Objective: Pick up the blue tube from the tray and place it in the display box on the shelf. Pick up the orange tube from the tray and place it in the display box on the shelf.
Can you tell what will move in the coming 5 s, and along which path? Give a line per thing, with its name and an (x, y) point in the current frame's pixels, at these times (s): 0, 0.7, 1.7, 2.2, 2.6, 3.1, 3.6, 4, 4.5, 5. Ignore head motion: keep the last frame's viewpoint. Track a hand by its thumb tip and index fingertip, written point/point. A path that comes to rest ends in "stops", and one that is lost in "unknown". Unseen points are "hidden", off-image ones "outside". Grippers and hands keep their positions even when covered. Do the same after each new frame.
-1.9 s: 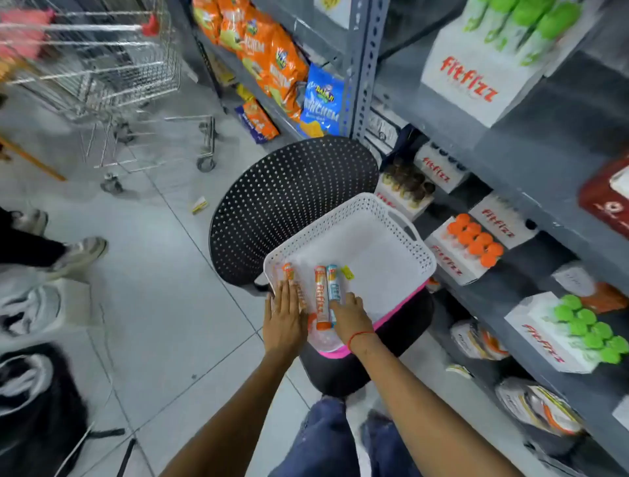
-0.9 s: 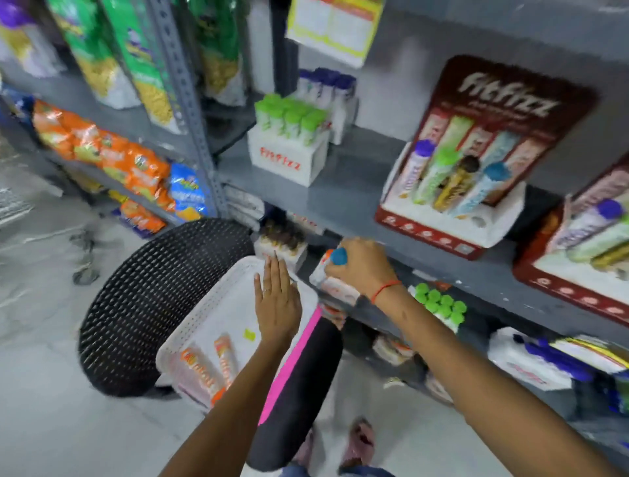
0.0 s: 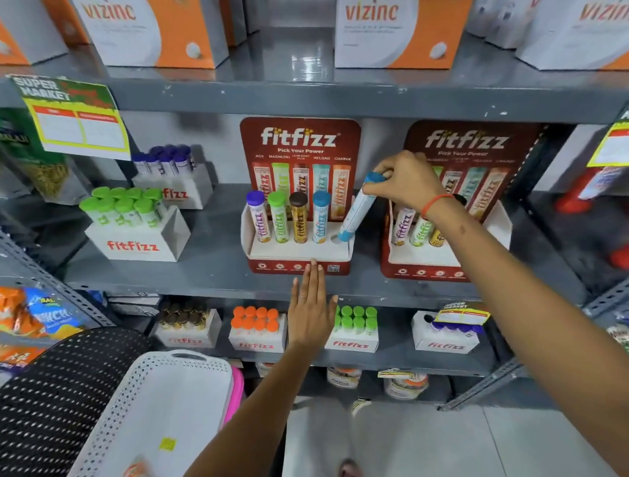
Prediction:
blue-capped tube: (359, 208) (471, 224) (470, 222) stops
orange-capped tube: (138, 470) (138, 470) (138, 470) (138, 470) (138, 470) (138, 470) (138, 470) (138, 470) (136, 468) (253, 305)
left hand: (334, 294)/(317, 266) (395, 284)/(377, 256) (397, 285)/(374, 260) (398, 285)/(375, 260) (397, 286)/(374, 261) (396, 286)/(372, 261) (217, 402)/(187, 384) outside outside (221, 330)/(201, 307)
right hand: (363, 187)/(374, 182) (466, 201)/(489, 200) (475, 211)/(474, 194) (477, 215)/(465, 192) (474, 213)/(469, 195) (466, 204)/(477, 174) (221, 345)/(217, 330) outside outside (250, 303)/(256, 292)

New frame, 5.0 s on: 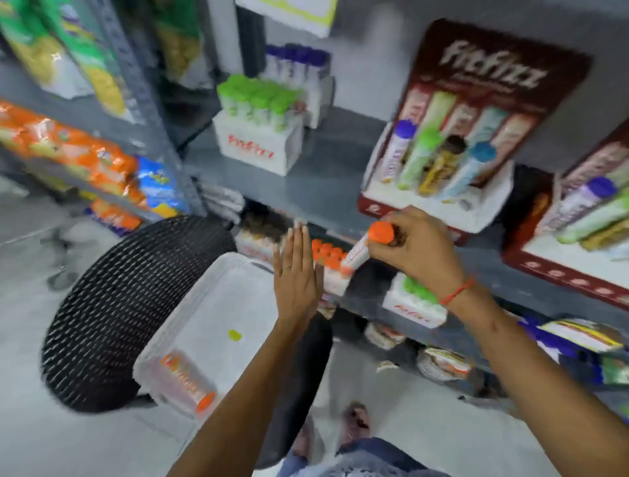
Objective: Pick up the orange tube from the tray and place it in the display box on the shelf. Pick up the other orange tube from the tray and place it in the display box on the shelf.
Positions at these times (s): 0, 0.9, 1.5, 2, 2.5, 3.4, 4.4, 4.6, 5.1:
orange-capped tube: (365, 248) (488, 175) (483, 180) (482, 184) (482, 182) hidden (494, 183) stops
orange-capped tube: (188, 383) (188, 383) (188, 383) (188, 383) (188, 383) (188, 383) (372, 303) (491, 294) outside
left hand: (317, 261)/(302, 232) (392, 246)/(355, 212) (391, 246)/(357, 211) (388, 249)/(357, 213) (388, 247)/(357, 212) (164, 407)/(138, 393) (315, 287)/(296, 262) (421, 276)/(405, 242) (513, 279)/(487, 248)
right hand: (372, 246)/(379, 236) (497, 153)/(505, 158) (488, 167)/(500, 156) (494, 164)/(496, 152) (490, 169)/(494, 146) (189, 408)/(187, 396) (383, 300)/(388, 285) (502, 291)/(514, 279) outside

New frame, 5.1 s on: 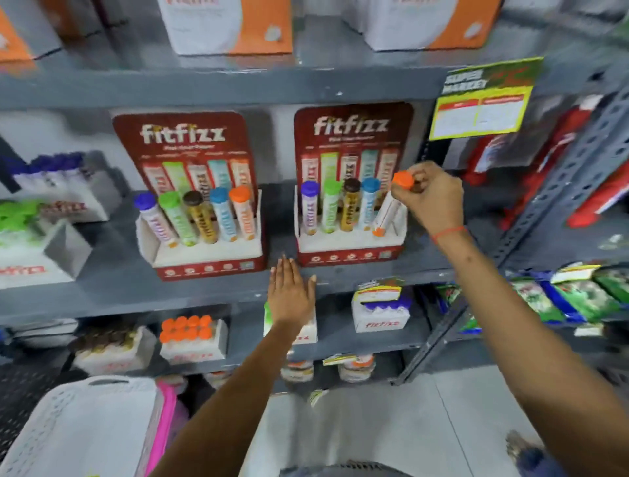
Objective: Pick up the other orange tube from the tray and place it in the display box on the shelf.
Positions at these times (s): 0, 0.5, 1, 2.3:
right hand: (395, 185)/(406, 180) (386, 187)/(399, 184) (393, 193)/(388, 182) (390, 193)/(383, 177)

